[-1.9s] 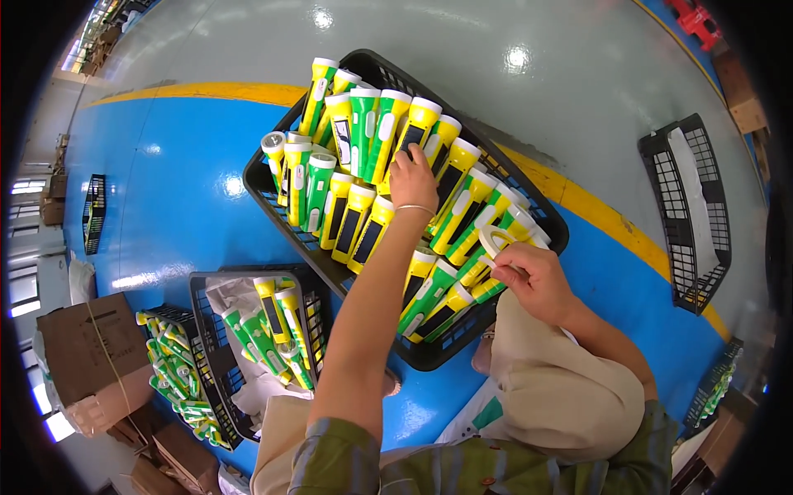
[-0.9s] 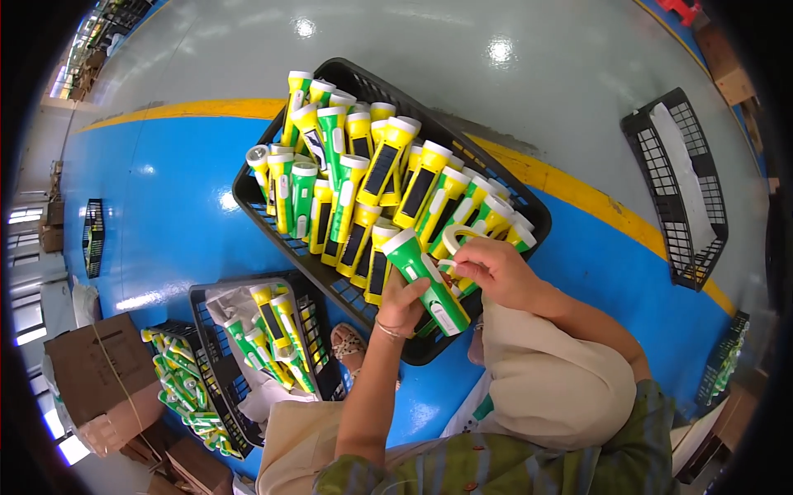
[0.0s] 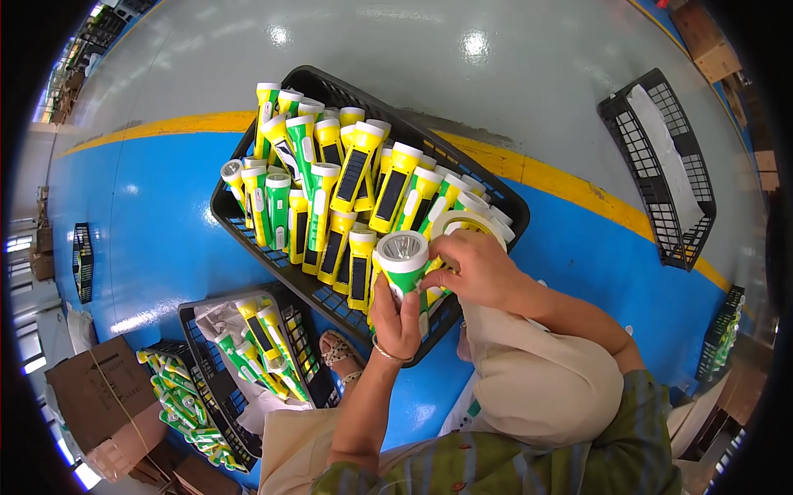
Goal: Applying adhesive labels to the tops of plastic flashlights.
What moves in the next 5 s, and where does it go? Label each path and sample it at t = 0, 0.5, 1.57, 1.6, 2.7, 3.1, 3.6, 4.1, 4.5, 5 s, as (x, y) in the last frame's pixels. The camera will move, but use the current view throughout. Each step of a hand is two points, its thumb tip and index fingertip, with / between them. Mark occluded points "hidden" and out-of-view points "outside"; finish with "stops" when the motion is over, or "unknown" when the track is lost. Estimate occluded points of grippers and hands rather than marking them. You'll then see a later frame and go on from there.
roll of white adhesive tape: (468, 233) (436, 270) (437, 231) (436, 233) (452, 239) (431, 266) (435, 265) (444, 229) (450, 226) (444, 232)
green and yellow flashlight: (404, 275) (384, 299) hidden hidden hidden hidden hidden hidden hidden hidden
green and yellow flashlight: (320, 205) (320, 205) (352, 250) (357, 255) (411, 273) (381, 284) (259, 359) hidden hidden hidden
green and yellow flashlight: (356, 167) (356, 167) (356, 167) (356, 167) (356, 167) (356, 167) (356, 167) (359, 155) (419, 249) (412, 252)
left hand: (412, 291)/(392, 263) (387, 292)/(367, 272) (338, 262)/(356, 230) (345, 262)/(363, 229) (417, 282)/(394, 248) (396, 279)/(380, 258) (263, 322)/(235, 326) (381, 176)/(367, 147) (423, 268)/(408, 230) (416, 274)/(398, 231)
right hand: (428, 281)/(435, 265) (422, 316)/(419, 308) (437, 262)/(439, 257) (435, 263)/(437, 258) (428, 272)/(435, 256) (419, 287)/(420, 281) (426, 292)/(426, 286) (449, 256)/(450, 251) (438, 263)/(437, 259) (432, 272)/(430, 265)

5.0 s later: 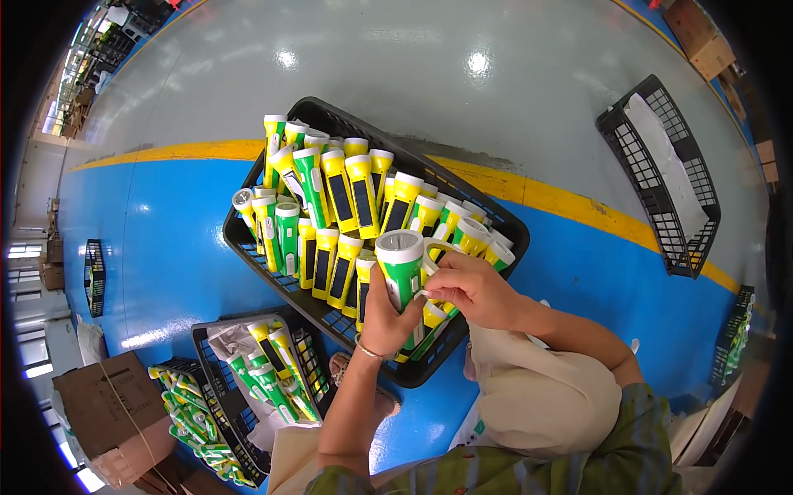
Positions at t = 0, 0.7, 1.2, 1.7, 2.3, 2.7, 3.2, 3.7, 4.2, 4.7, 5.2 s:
roll of white adhesive tape: (442, 259) (455, 254) (423, 323) (443, 282) (448, 245) (445, 261) (460, 257) (420, 317) (433, 279) (442, 246) (438, 270)
green and yellow flashlight: (403, 282) (415, 288) (330, 313) hidden hidden hidden hidden hidden hidden hidden hidden
green and yellow flashlight: (400, 207) (400, 207) (400, 207) (400, 207) (400, 276) (407, 275) (414, 287) (293, 316) hidden hidden hidden
green and yellow flashlight: (311, 188) (311, 188) (311, 188) (311, 188) (311, 188) (311, 188) (311, 188) (311, 188) (311, 188) (335, 232) (403, 291)
left hand: (418, 298)/(400, 258) (423, 301)/(407, 272) (334, 303)/(323, 299) (296, 277)/(275, 266) (389, 261)/(400, 244) (420, 301)/(384, 247) (418, 303)/(393, 264) (288, 303)/(270, 307) (328, 245)/(302, 228) (326, 230)/(342, 212) (410, 297)/(396, 258)
right hand: (432, 297)/(430, 290) (432, 293)/(438, 280) (421, 351)/(420, 346) (434, 316)/(436, 310) (443, 276)/(444, 273) (434, 296)/(434, 292) (434, 294)/(438, 284) (428, 358)/(428, 351) (435, 317)/(437, 311) (446, 284)/(446, 277) (434, 297)/(431, 293)

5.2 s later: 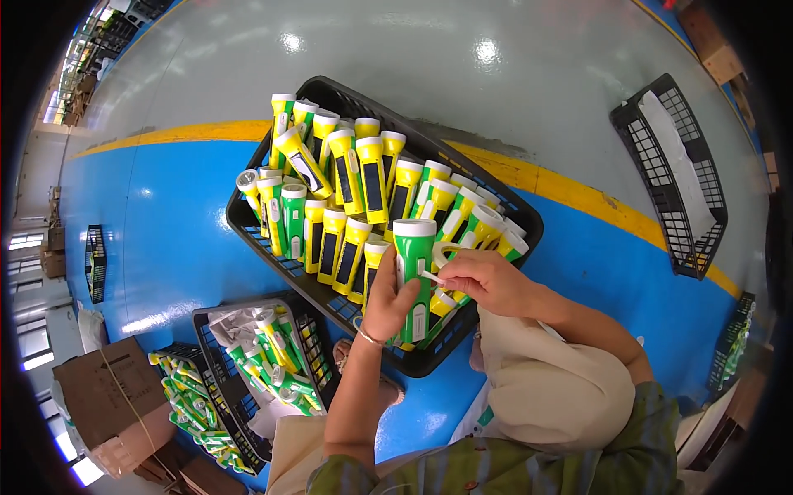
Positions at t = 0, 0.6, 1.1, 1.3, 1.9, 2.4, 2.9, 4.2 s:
roll of white adhesive tape: (452, 257) (468, 250) (455, 272) (448, 286) (467, 255) (446, 248) (451, 268) (462, 276)
green and yellow flashlight: (415, 278) (423, 285) (398, 285) (256, 312) hidden hidden hidden hidden
green and yellow flashlight: (273, 217) (273, 217) (273, 217) (273, 217) (271, 208) (382, 256) (419, 264) (252, 318)
left hand: (422, 284)/(407, 243) (424, 293)/(411, 261) (388, 275)/(375, 264) (265, 298)/(254, 298) (289, 228)/(263, 213) (400, 262)/(383, 232) (422, 291)/(411, 246) (260, 305)/(247, 309)
right hand: (447, 286)/(444, 280) (444, 285)/(448, 273) (433, 318)/(432, 312) (431, 330)/(430, 326) (465, 288)/(466, 284) (450, 282)/(442, 275) (445, 293)/(437, 287) (441, 317)/(438, 312)

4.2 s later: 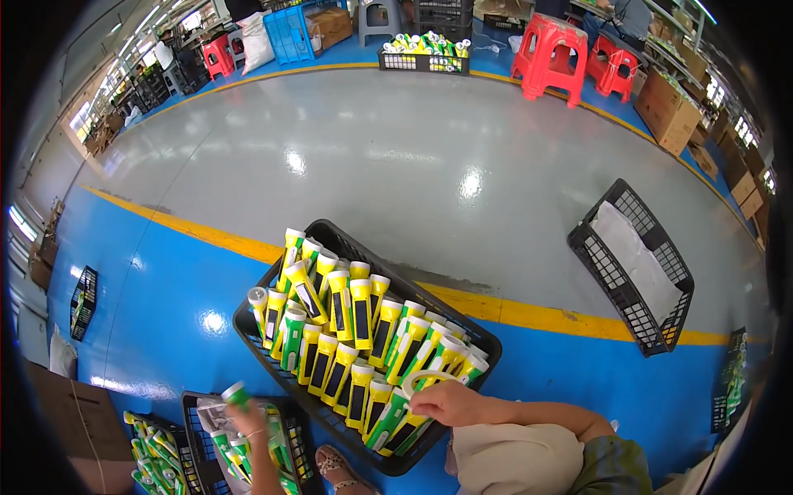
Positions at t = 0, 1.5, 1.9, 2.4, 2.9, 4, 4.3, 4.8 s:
green and yellow flashlight: (292, 340) (394, 386) (402, 387) (403, 396) (397, 400) hidden hidden hidden
green and yellow flashlight: (358, 396) (358, 396) (358, 396) (358, 396) (358, 396) (363, 393) (353, 390) (397, 388)
left hand: (251, 403)/(237, 404) (403, 405)/(381, 369) (409, 406)/(386, 371) (405, 405)/(391, 379) (405, 405)/(390, 386) (371, 398)/(354, 385) (347, 379)/(353, 371) (406, 405)/(392, 378)
right hand: (413, 419)/(412, 416) (416, 404)/(413, 400) (416, 403)/(410, 399) (417, 397)/(423, 391) (418, 403)/(419, 395) (416, 411)/(417, 407) (417, 399)/(417, 395) (413, 398)/(413, 394)

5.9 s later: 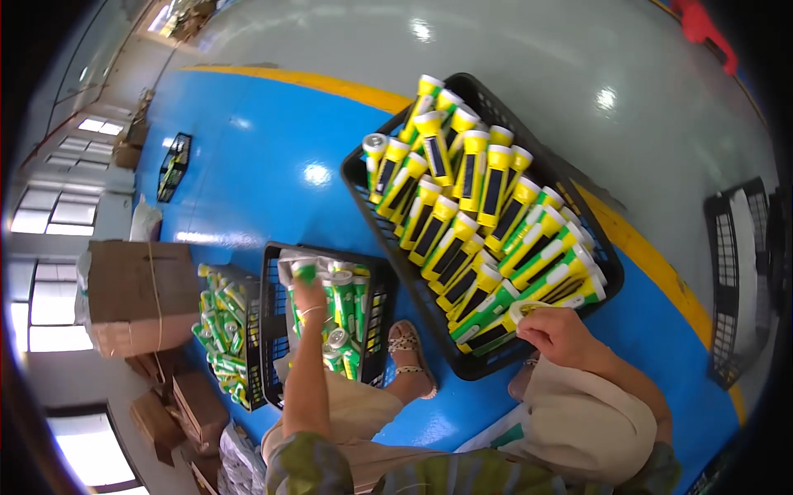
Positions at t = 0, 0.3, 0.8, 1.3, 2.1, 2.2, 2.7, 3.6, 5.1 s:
roll of white adhesive tape: (530, 314) (530, 313) (538, 283) (539, 299) (560, 288) (561, 290) (531, 333) (660, 304) (652, 299)
green and yellow flashlight: (449, 246) (449, 246) (469, 272) (516, 281) (513, 304) (512, 303) (462, 265) hidden hidden
left hand: (323, 277)/(308, 278) (348, 274)/(330, 261) (466, 262)/(474, 246) (509, 305)/(507, 261) (507, 300)/(513, 280) (516, 308)/(517, 280) (474, 252)/(452, 247) outside (367, 481)/(350, 487)
right hand: (523, 335)/(523, 333) (521, 334)/(522, 329) (529, 307)/(528, 301) (525, 316)/(520, 311) (528, 304)/(536, 299) (528, 309)/(535, 305) (518, 354)/(518, 352) (626, 329)/(630, 318) (610, 305)/(614, 300)

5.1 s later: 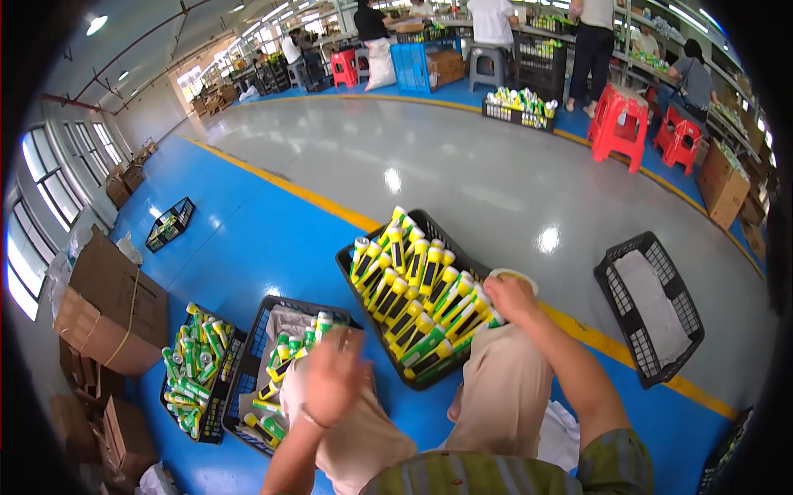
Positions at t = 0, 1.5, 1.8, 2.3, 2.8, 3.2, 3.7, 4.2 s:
roll of white adhesive tape: (513, 282) (510, 282) (515, 287) (462, 268) hidden hidden hidden (457, 262)
green and yellow flashlight: (390, 301) (397, 304) (403, 279) (421, 264) (425, 266) (428, 266) (429, 267) (404, 261)
left hand: (356, 370)/(352, 347) (402, 316)/(392, 306) (405, 280)/(409, 276) (431, 269)/(429, 256) (425, 294)/(421, 258) (429, 293)/(421, 262) (430, 288)/(420, 261) (407, 268)/(407, 257)
right hand: (488, 289)/(491, 289) (493, 298)/(495, 295) (499, 302)/(500, 300) (464, 278)/(463, 273) (434, 291)/(432, 286) (439, 288)/(438, 284) (439, 288)/(437, 283) (451, 275)/(453, 271)

